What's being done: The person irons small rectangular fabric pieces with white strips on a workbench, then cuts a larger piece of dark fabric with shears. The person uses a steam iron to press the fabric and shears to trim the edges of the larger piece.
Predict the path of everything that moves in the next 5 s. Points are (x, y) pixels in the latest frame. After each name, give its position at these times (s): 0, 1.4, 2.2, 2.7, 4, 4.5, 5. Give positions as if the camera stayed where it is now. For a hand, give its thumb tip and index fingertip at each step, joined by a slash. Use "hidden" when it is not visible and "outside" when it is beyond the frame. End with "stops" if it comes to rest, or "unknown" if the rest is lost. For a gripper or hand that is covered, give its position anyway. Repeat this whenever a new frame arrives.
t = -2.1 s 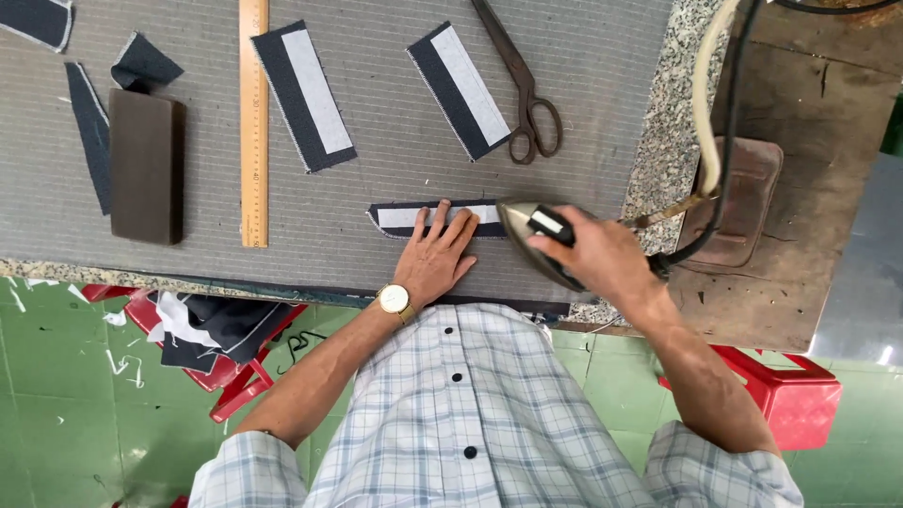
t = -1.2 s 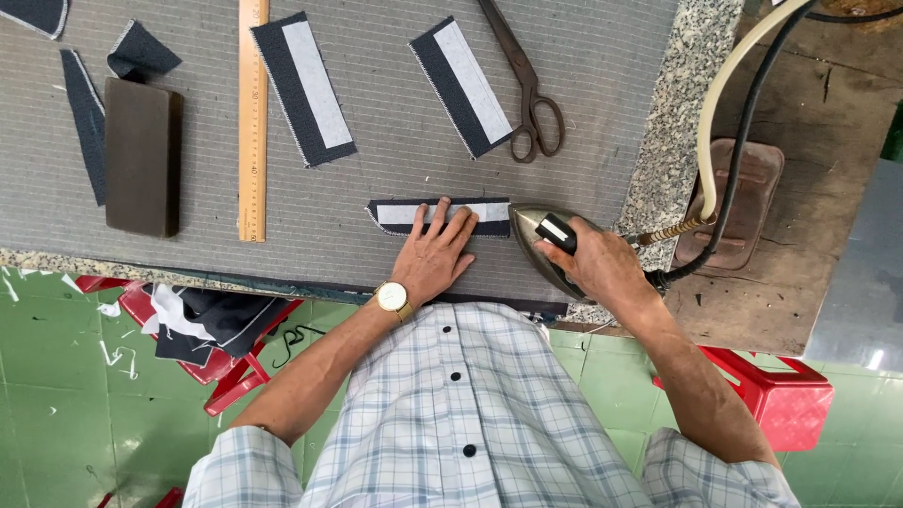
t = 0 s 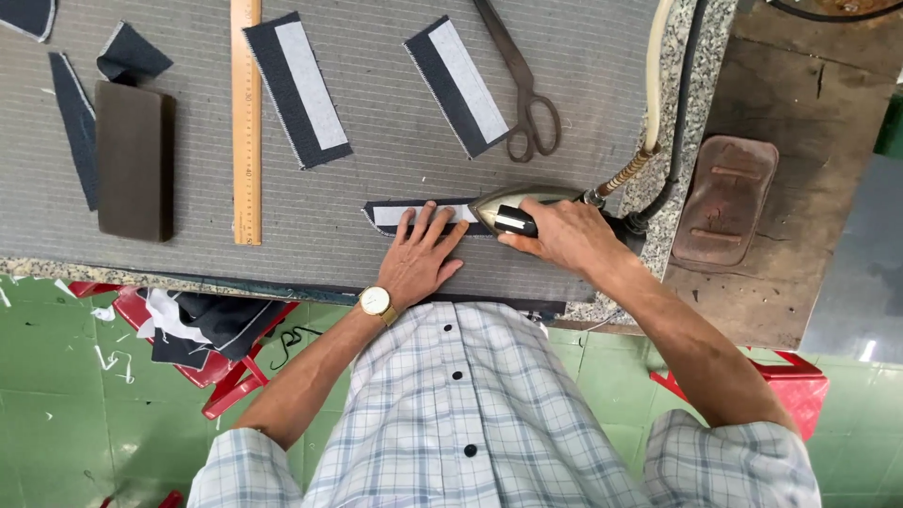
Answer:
steam iron: (536, 217) (527, 224) (532, 230) (555, 250) (713, 249) (730, 209) (737, 240)
dark brown pressing block: (135, 162) (135, 162) (134, 146) (362, 196) (142, 152) (135, 168) (135, 168)
left hand: (462, 261)/(467, 223) (394, 213)/(384, 182) (182, 166)/(111, 143) (357, 230)/(364, 189) (186, 171)/(151, 146) (383, 218)/(371, 205) (364, 228)/(364, 203)
right hand: (506, 239)/(528, 226) (491, 243)/(513, 235) (500, 257)/(526, 238) (526, 275)/(543, 269) (721, 208)/(735, 250) (751, 157)/(753, 201) (761, 196)/(764, 241)

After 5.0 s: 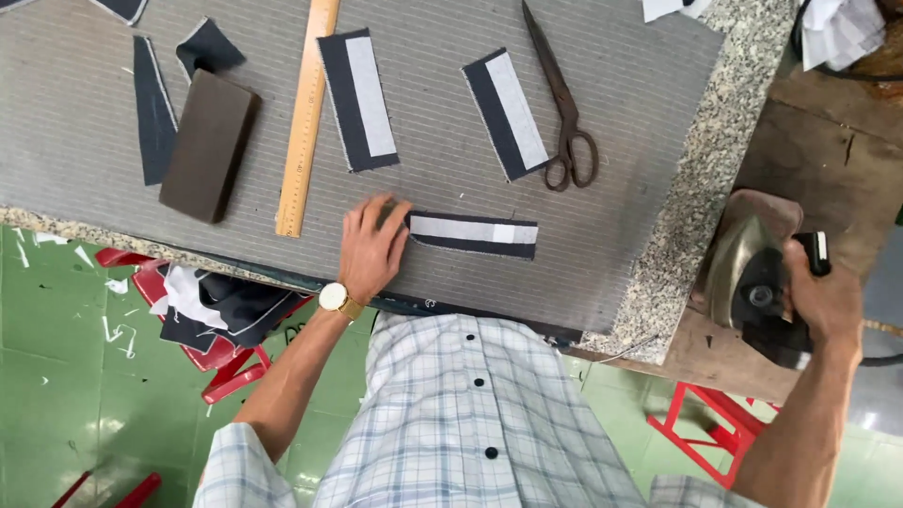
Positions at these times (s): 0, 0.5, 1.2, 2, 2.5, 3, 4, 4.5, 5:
steam iron: (762, 285) (572, 276) (456, 235) (666, 315) (761, 259) (761, 257) (747, 257) stops
dark brown pressing block: (209, 147) (209, 147) (206, 134) (478, 233) (281, 121) (243, 121) (233, 129) stops
narrow curved fabric piece with white strip: (473, 234) (473, 234) (473, 234) (473, 234) (473, 234) (473, 234) (473, 234) (451, 228) (444, 208)
tapered dark fabric piece: (154, 113) (154, 113) (154, 113) (154, 113) (154, 113) (154, 113) (169, 106) (198, 54) (183, 47)
creased dark fabric piece: (209, 48) (209, 48) (209, 48) (209, 48) (209, 48) (209, 48) (209, 48) (209, 48) (228, 43)
left hand: (404, 228)/(409, 204) (396, 237)/(396, 207) (261, 153)/(205, 116) (470, 259)/(497, 231) (312, 154)/(288, 110) (279, 137)/(249, 104) (178, 139)/(160, 141) (192, 72)/(183, 74) (233, 61)/(218, 59)
right hand: (790, 245)/(788, 289) (556, 270)/(578, 263) (397, 252)/(426, 239) (659, 282)/(671, 293) (786, 210)/(782, 264) (778, 233)/(816, 239) (455, 254)/(454, 229) (442, 242)/(443, 222) (449, 218)/(454, 208)

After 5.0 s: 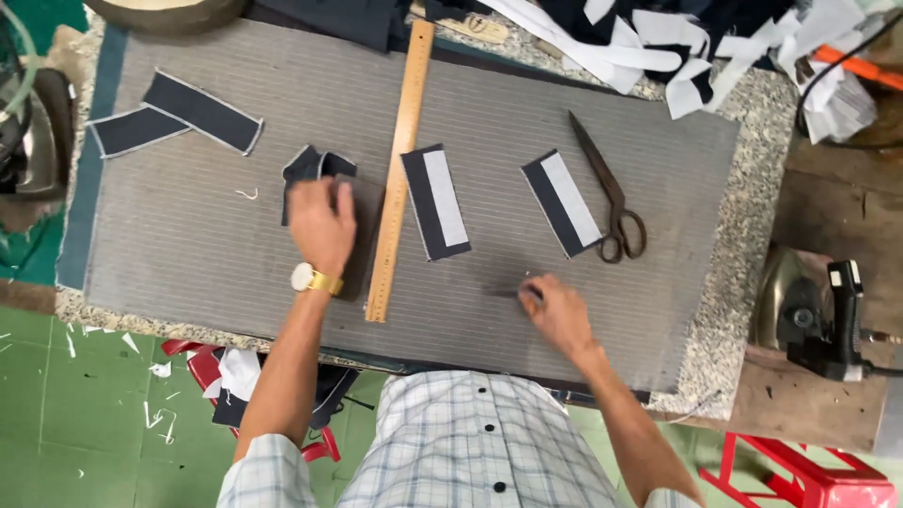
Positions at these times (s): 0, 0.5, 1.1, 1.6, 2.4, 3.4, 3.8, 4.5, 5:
narrow curved fabric piece with white strip: (522, 291) (557, 237) (546, 227) hidden hidden hidden hidden hidden hidden
rectangular fabric piece with white strip: (436, 202) (435, 202) (458, 210) (479, 237) (482, 240) (461, 250) hidden hidden hidden
rectangular fabric piece with white strip: (563, 203) (563, 203) (531, 228) hidden hidden hidden hidden hidden hidden
tapered dark fabric piece: (301, 176) (298, 195) (298, 195) (298, 195) (204, 98) hidden hidden hidden hidden
creased dark fabric piece: (336, 169) (331, 172) (331, 172) (331, 172) (218, 106) hidden hidden hidden hidden
dark fabric rectangle with white stitched edges: (203, 111) (203, 111) (203, 111) (203, 111) (225, 121) (412, 261) hidden hidden hidden
dark fabric rectangle with white stitched edges: (135, 131) (135, 131) (135, 131) (135, 131) (135, 131) (385, 215) hidden hidden hidden
left hand: (344, 185)/(332, 184) (441, 220)/(431, 228) (455, 215)/(450, 194) (449, 236)/(445, 231) (211, 107)/(195, 111) (392, 261)/(383, 240) (449, 314)/(437, 295) (384, 462)/(368, 435) (255, 453)/(250, 448)
right hand: (519, 297)/(522, 287) (559, 212)/(581, 186) (528, 211)/(532, 207) (481, 218)/(485, 211) (485, 223)/(486, 216) (456, 234)/(471, 225) (489, 277)/(458, 276) (363, 436)/(362, 428) (314, 457)/(313, 450)

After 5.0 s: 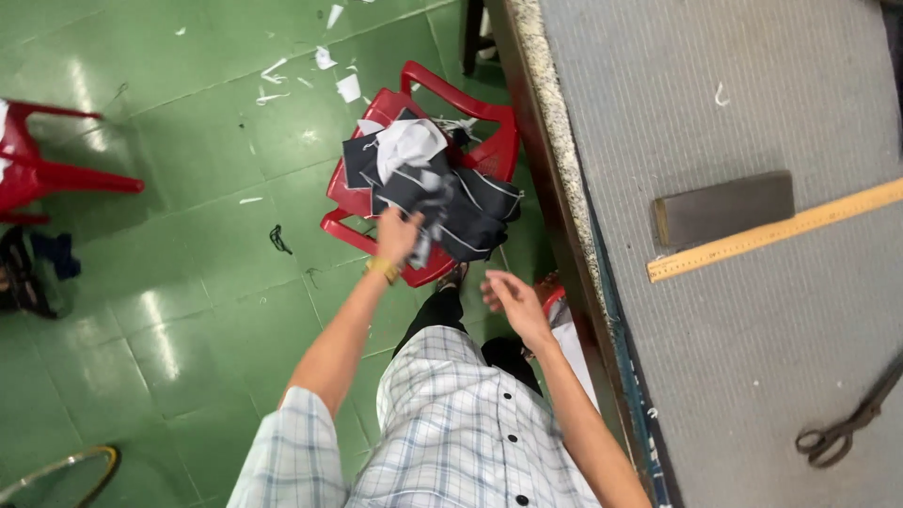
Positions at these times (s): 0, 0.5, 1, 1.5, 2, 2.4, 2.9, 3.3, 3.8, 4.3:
dark brown pressing block: (724, 209) (724, 209) (724, 209) (724, 209) (724, 209) (724, 209) (771, 215) (749, 147) (844, 0) (873, 4)
wooden ruler: (783, 229) (783, 229) (783, 229) (783, 229) (783, 229) (783, 229) (833, 225) (807, 197) (824, 111) (883, 125)
large tailor's shears: (864, 413) (864, 413) (864, 413) (864, 413) (864, 413) (864, 413) (879, 423) (883, 421) (897, 437) outside
large dark fabric panel: (477, 212) (477, 212) (477, 212) (485, 213) (484, 211) (514, 240) (650, 224) (617, 163) (612, 103) outside
left hand: (418, 214)/(415, 205) (393, 160)/(383, 163) (460, 212)/(465, 199) (487, 219)/(486, 216) (471, 195)/(472, 193) (505, 215)/(505, 215) (796, 328)/(826, 265) (746, 223)/(785, 190) (812, 71)/(849, 58) outside
right hand: (494, 281)/(487, 274) (574, 398)/(566, 393) (561, 422)/(553, 417) (559, 415)/(553, 415) (628, 407)/(619, 398) (768, 443)/(764, 433) (831, 440)/(882, 453) (851, 426)/(883, 437) (876, 456)/outside (862, 349)/(872, 336)

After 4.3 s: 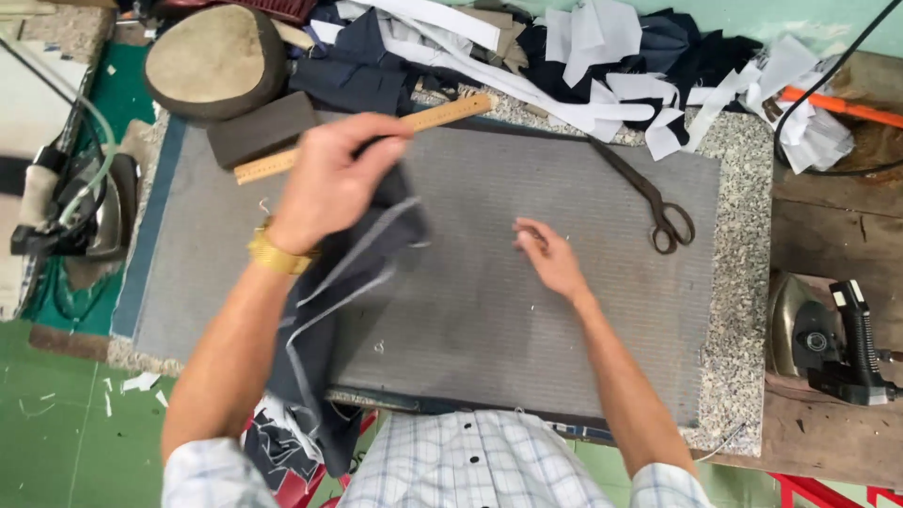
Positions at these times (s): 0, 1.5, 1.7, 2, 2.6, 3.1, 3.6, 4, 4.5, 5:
large tailor's shears: (648, 192) (648, 192) (648, 192) (648, 192) (648, 192) (648, 192) (648, 192) (648, 197) (657, 217) (590, 359)
large dark fabric panel: (350, 275) (506, 313) (470, 369) (386, 243) (420, 228) (407, 263) stops
left hand: (399, 142)/(413, 129) outside unknown
right hand: (520, 239)/(517, 223) (563, 255)/(557, 240) (607, 239)/(598, 216) (669, 189)/(664, 167) (628, 291)/(604, 275) (614, 318)/(608, 309) (698, 312)/(696, 293) (664, 251)/(656, 230) (678, 265)/(676, 234) (633, 375)/(619, 354)

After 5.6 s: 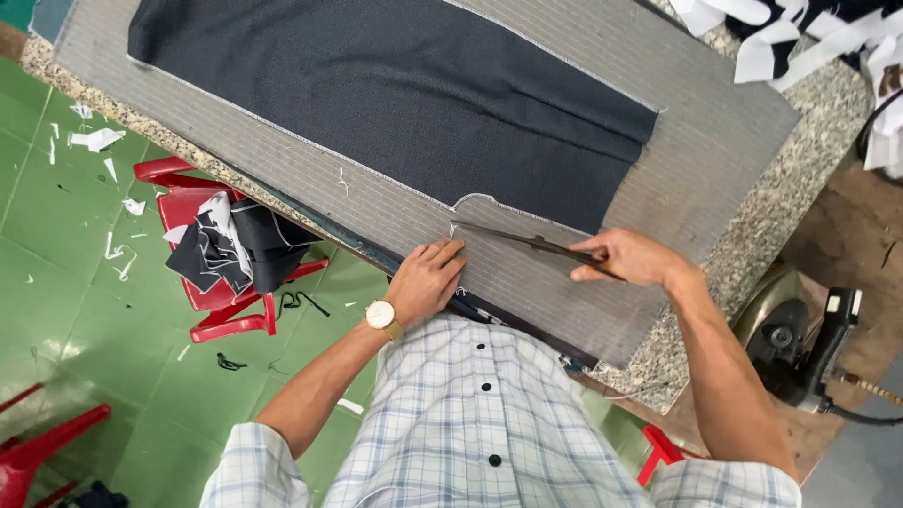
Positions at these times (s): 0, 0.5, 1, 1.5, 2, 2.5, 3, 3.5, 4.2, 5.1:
large tailor's shears: (543, 246) (597, 330) (564, 304) (709, 152) (711, 137) stops
large dark fabric panel: (395, 96) (395, 96) (395, 96) (395, 96) (395, 96) (345, 110) (504, 222) (356, 134) (393, 59) (363, 93)
left hand: (457, 275)/(461, 265) (456, 225)/(463, 213) (447, 210)/(457, 196) (441, 221)/(454, 193) (445, 230)/(456, 196) (413, 96)/(399, 103) (460, 353)/(443, 336) (90, 58)/(164, 14) (130, 31)/outside (478, 167)/(478, 126)
right hand: (572, 280)/(568, 255) (568, 381)/(569, 363) (523, 341)/(537, 338) (686, 210)/(707, 179) (651, 173)/(660, 149) (474, 256)/(467, 244) (511, 239)/(490, 179) (642, 162)/(637, 144) (604, 199)/(590, 187) (681, 188)/(694, 171)

